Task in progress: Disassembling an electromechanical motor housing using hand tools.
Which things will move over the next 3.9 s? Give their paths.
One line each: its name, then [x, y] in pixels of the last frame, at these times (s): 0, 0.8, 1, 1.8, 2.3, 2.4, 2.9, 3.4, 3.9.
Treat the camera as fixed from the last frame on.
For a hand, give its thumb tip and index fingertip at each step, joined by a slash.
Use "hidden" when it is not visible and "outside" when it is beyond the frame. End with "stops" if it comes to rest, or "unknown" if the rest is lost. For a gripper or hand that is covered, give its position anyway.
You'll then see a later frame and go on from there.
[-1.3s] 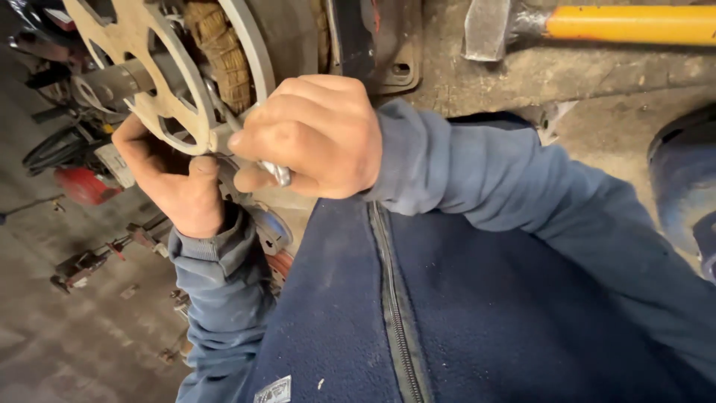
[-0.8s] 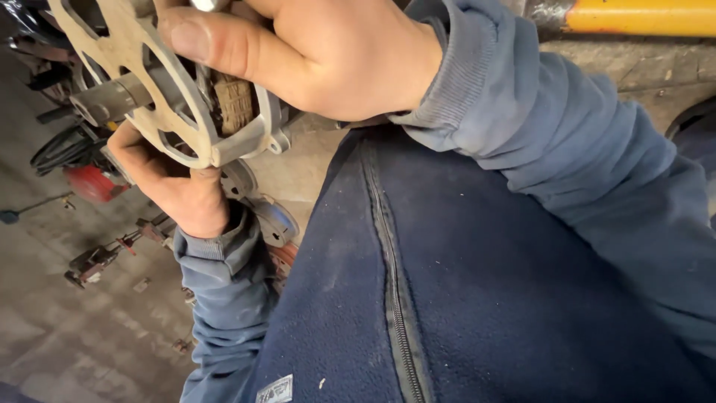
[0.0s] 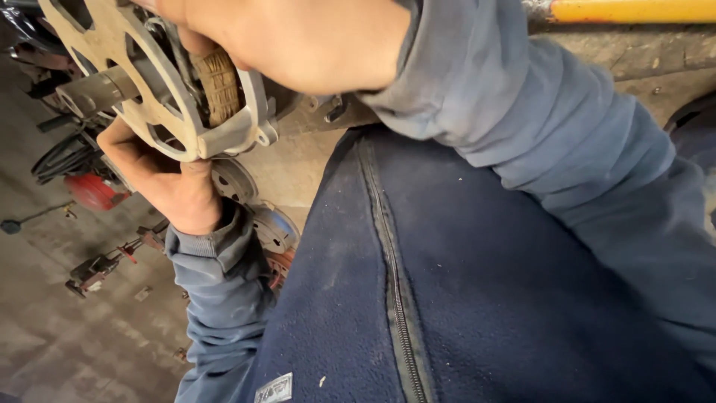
slim metal hand tool: [179, 54] [182, 60] [179, 61] [178, 43] [173, 54] [169, 52] [251, 152] [177, 48] hidden
left hand: [204, 135]/[145, 119] [214, 141]/[152, 126] [211, 141]/[153, 127] [208, 146]/[146, 123] [206, 141]/[145, 125] [204, 142]/[144, 124] [206, 146]/[146, 126] [218, 157]/[81, 115] [240, 152]/[73, 87]
right hand: [173, 2]/[191, 42] [194, 19]/[173, 27] [173, 16]/[171, 31] [189, 19]/[185, 31] outside/[186, 48] outside/[179, 42] [233, 154]/[225, 134] [186, 12]/[195, 42] outside/[188, 54]

